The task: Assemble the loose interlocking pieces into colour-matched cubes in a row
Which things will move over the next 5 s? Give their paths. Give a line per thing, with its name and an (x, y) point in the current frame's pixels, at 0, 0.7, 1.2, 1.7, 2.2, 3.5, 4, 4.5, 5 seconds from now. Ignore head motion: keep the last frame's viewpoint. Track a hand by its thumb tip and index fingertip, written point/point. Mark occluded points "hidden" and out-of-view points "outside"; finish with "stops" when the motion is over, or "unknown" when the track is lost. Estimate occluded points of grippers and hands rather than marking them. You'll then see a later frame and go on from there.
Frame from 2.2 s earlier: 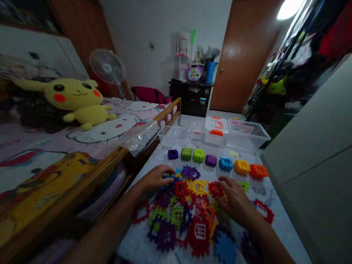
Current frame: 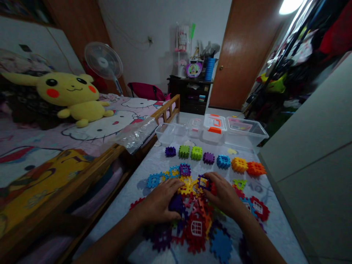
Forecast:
dark purple solid square piece: (176, 204) (176, 199) (180, 193) (183, 182) (182, 181) (193, 188) (165, 151) (170, 149) (170, 149)
dark purple open square piece: (204, 182) (194, 191) (192, 189) (190, 187) (190, 189) hidden hidden hidden hidden
left hand: (178, 219)/(185, 185) (172, 211)/(184, 181) (178, 191)/(181, 193) (182, 192)/(187, 178) (182, 189)/(187, 173) (190, 196)/(195, 183) (168, 157)/(167, 146) (171, 155)/(173, 145) (169, 155)/(171, 146)
right hand: (206, 190)/(202, 178) (198, 198)/(192, 190) (197, 197)/(192, 191) (196, 196)/(191, 186) (200, 198)/(192, 181) (224, 188)/(220, 179) (228, 185)/(225, 178) stops

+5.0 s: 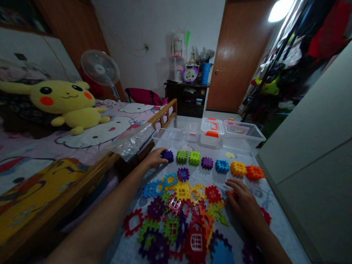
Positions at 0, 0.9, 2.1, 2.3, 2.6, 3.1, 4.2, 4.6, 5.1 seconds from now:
purple window piece: (183, 175) (183, 175) (183, 175) (183, 175) (184, 173) (199, 189) hidden hidden hidden
blue solid square piece: hidden hidden hidden hidden hidden hidden (183, 175) (183, 175) (193, 197)
blue open frame piece: (171, 179) (171, 179) (175, 181) (181, 184) (183, 184) (192, 200) stops
blue arch frame piece: (158, 187) (158, 187) (158, 187) (158, 187) (158, 187) (158, 187) (158, 187) (161, 186) (172, 181)
left hand: (167, 162)/(169, 152) (163, 162)/(163, 149) (173, 180)/(176, 180) (181, 184)/(184, 180) (181, 173)/(183, 167) (192, 187)/(200, 181) (147, 197)/(154, 180) (158, 189)/(160, 182) (169, 176)/(170, 174)
right hand: (228, 191)/(224, 185) (227, 191)/(223, 185) (226, 193)/(222, 188) (226, 193)/(223, 188) (226, 192)/(222, 188) (226, 193)/(222, 188) (186, 180)/(183, 175) (186, 182)/(183, 174) (203, 201)/(190, 188)

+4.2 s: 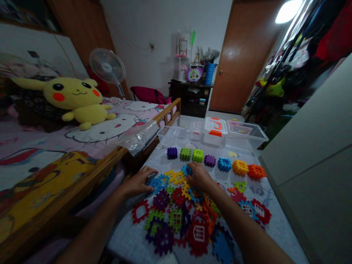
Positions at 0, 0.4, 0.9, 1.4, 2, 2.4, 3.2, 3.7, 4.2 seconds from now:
blue solid square piece: (187, 171) (187, 171) (197, 191) (195, 195) (195, 195) (227, 161) stops
blue arch frame piece: (162, 180) (165, 180) (176, 175) stops
left hand: (152, 189)/(159, 175) (163, 182)/(165, 176) (174, 171)/(174, 169) (169, 167)/(168, 166) (169, 168)/(169, 167) (170, 168)/(169, 166) (169, 168)/(169, 167) (170, 171)/(170, 167) (170, 175)/(172, 170)
right hand: (190, 176)/(187, 170) (189, 178)/(187, 170) (206, 195)/(193, 182) (201, 206)/(190, 188) (198, 206)/(190, 190) (230, 166)/(224, 155) (229, 168)/(221, 156) (230, 167)/(222, 153) (210, 192)/(205, 179)

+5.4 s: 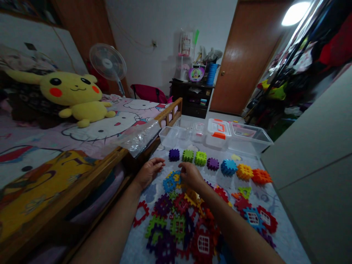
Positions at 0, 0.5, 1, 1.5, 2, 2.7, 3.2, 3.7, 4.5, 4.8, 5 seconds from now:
blue arch frame piece: (177, 178) (178, 176) (198, 185) (200, 185) (200, 185) (200, 186) (207, 183) hidden hidden hidden hidden
blue window piece: (169, 185) (169, 185) (169, 185) (166, 187) (178, 174) (200, 184) (207, 180) (231, 163) stops
left hand: (164, 164)/(164, 161) (166, 167)/(166, 164) (167, 168)/(167, 164) (166, 166)/(165, 163) (166, 167)/(166, 164) (167, 167)/(167, 165) (167, 168)/(167, 165) (167, 167)/(166, 165) (167, 167)/(166, 165) (168, 168)/(166, 165) (170, 169)/(168, 166)
right hand: (183, 174)/(178, 167) (181, 176)/(180, 176) (206, 193)/(199, 191) (173, 190)/(168, 189) (183, 176)/(178, 169) (204, 184)/(201, 177) (206, 187)/(206, 175) (234, 169)/(229, 159) (231, 171)/(228, 158) (248, 182)/(243, 173) (250, 213)/(249, 200)

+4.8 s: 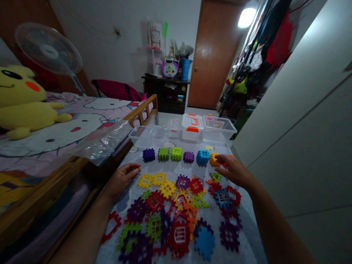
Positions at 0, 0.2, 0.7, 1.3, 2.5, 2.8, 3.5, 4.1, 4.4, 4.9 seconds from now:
blue piece with white window: (222, 198) (222, 198) (217, 190) (199, 184) (199, 184) (199, 184) (198, 183) hidden hidden hidden
blue solid square piece: (204, 240) (204, 240) (204, 240) (204, 240) (207, 231) (207, 230) (199, 180) (204, 155) stops
red open frame piece: (111, 226) (111, 226) (111, 226) (116, 228) (133, 196) (133, 196) hidden hidden hidden hidden
left hand: (141, 170)/(140, 167) (143, 170)/(142, 168) (143, 161)/(142, 159) (112, 242)/(129, 206) (140, 180)/(141, 176) stops
right hand: (217, 168)/(213, 160) (219, 194)/(219, 183) (219, 193)/(212, 180) (204, 189)/(199, 177) (209, 245)/(202, 219) (213, 246)/(204, 219) (197, 188)/(199, 179) (207, 162)/(204, 149) (208, 157)/(202, 146) (213, 158)/(211, 146)

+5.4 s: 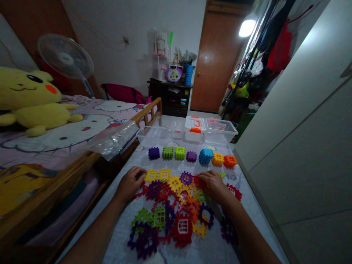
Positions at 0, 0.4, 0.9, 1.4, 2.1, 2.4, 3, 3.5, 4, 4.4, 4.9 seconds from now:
red solid square piece: (217, 187) (217, 186) (216, 186) (205, 181) (201, 183) (200, 184) (200, 184) (200, 182) (198, 184) (199, 184) (201, 185)
left hand: (145, 176)/(147, 174) (145, 175)/(147, 174) (145, 176)/(146, 174) (146, 175)/(147, 174) (146, 176)/(147, 175) (147, 175)/(147, 175) (147, 175)/(147, 175) (146, 175)/(148, 175) (149, 175)/(151, 172) (195, 191)/(200, 181) (199, 194)/(199, 183)
right hand: (201, 183)/(196, 183) (207, 178)/(201, 173) (217, 189)/(217, 181) (207, 190)/(204, 178) (201, 189)/(198, 178) (200, 190)/(198, 176) (199, 189)/(199, 175) (199, 187)/(198, 173) (198, 190)/(199, 171) (213, 172)/(213, 166) (214, 171)/(213, 168)

